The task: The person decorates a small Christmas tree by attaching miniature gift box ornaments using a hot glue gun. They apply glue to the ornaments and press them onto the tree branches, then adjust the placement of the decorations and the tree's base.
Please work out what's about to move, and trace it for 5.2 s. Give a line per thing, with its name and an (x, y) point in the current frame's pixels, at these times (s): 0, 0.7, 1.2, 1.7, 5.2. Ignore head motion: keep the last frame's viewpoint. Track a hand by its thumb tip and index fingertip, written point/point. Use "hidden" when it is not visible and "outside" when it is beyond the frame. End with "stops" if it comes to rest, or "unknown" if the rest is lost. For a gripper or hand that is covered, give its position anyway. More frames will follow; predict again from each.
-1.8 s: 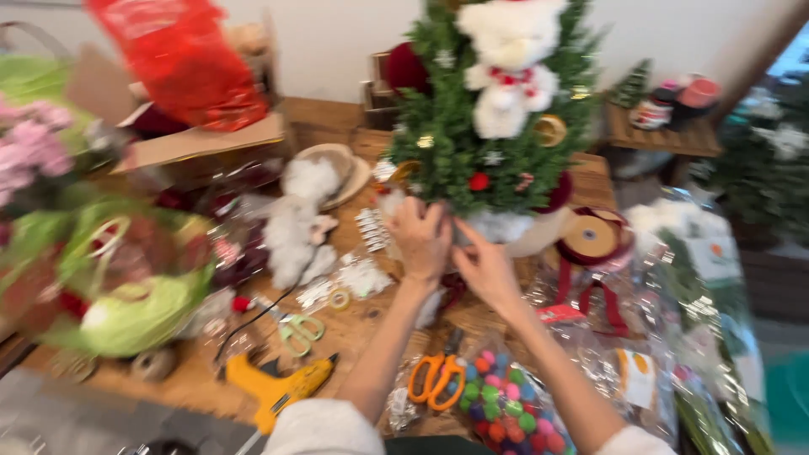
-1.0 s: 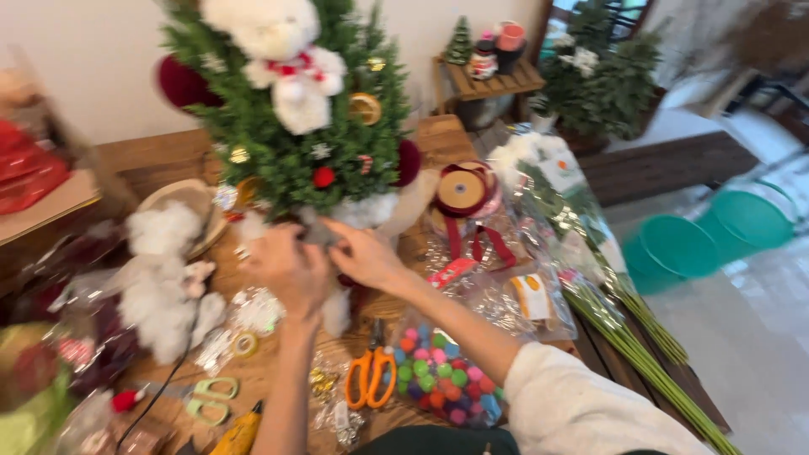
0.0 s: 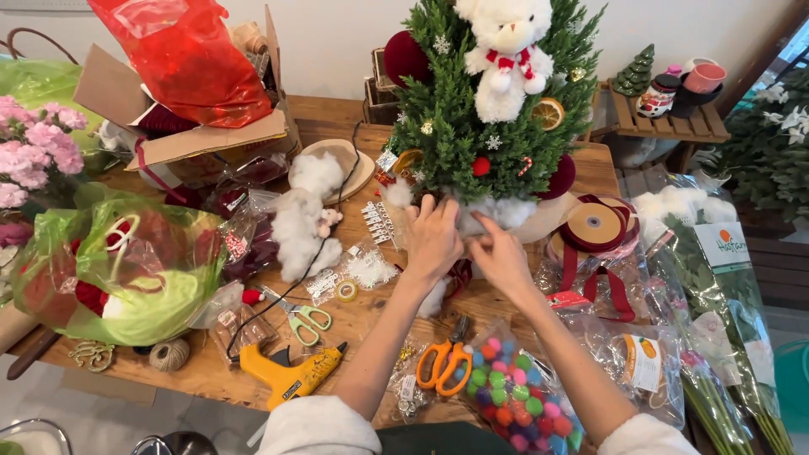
left hand: (446, 228)/(454, 221) (429, 249)/(445, 247) (410, 325)/(421, 321) (381, 427)/(390, 423) outside
right hand: (470, 244)/(467, 219) (512, 225)/(515, 215) (517, 223)/(515, 216) outside/(375, 439) unknown

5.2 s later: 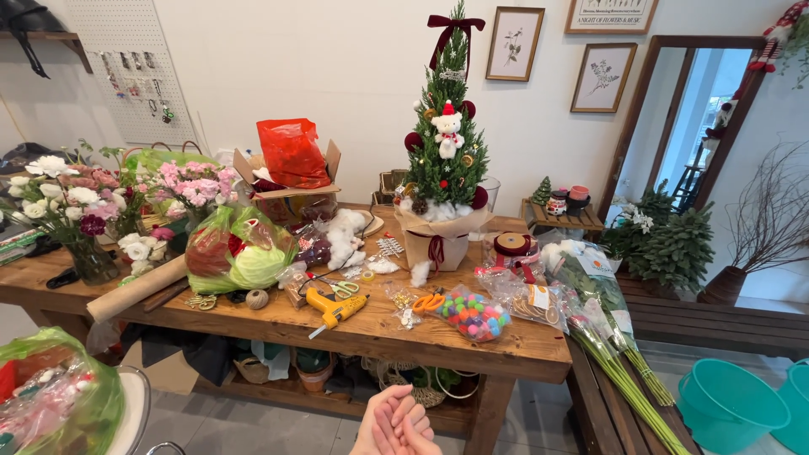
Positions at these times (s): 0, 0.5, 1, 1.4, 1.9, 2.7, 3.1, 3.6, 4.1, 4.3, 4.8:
left hand: (415, 383)/(391, 421) (433, 386)/(413, 421) (468, 423)/(449, 430) (461, 440)/(453, 445) (460, 442)/(460, 447) (448, 444)/(448, 446) (449, 438)/(445, 440) (438, 402)/(440, 407) (398, 308)/(402, 310) (375, 300)/(378, 304) (377, 268)/(382, 272)

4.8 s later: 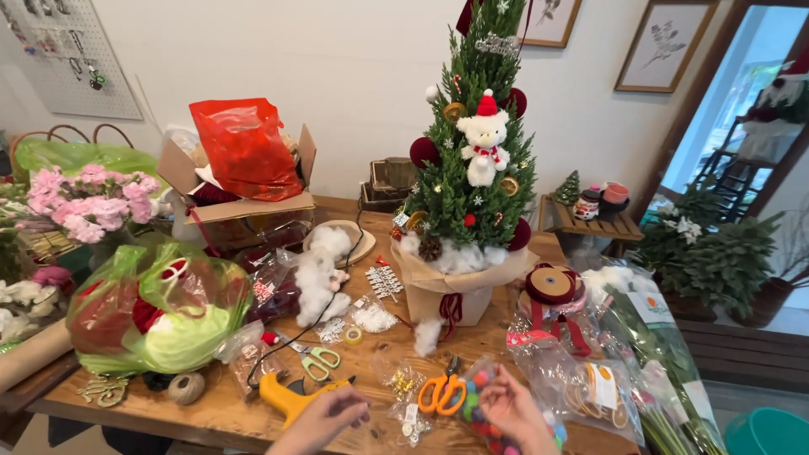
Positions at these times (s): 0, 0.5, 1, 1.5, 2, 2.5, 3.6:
left hand: (365, 410)/(373, 409) (391, 305)/(394, 304) (393, 257)/(400, 253) (341, 233)/(343, 228) (333, 306)/(337, 307) (360, 320)/(353, 330) (375, 217)/(375, 219)
right hand: (501, 368)/(498, 368) (507, 299)/(503, 294) (481, 297)/(486, 287) (467, 306)/(463, 300) (353, 252)/(331, 253) (386, 283)/(379, 281) (361, 267)/(349, 271)

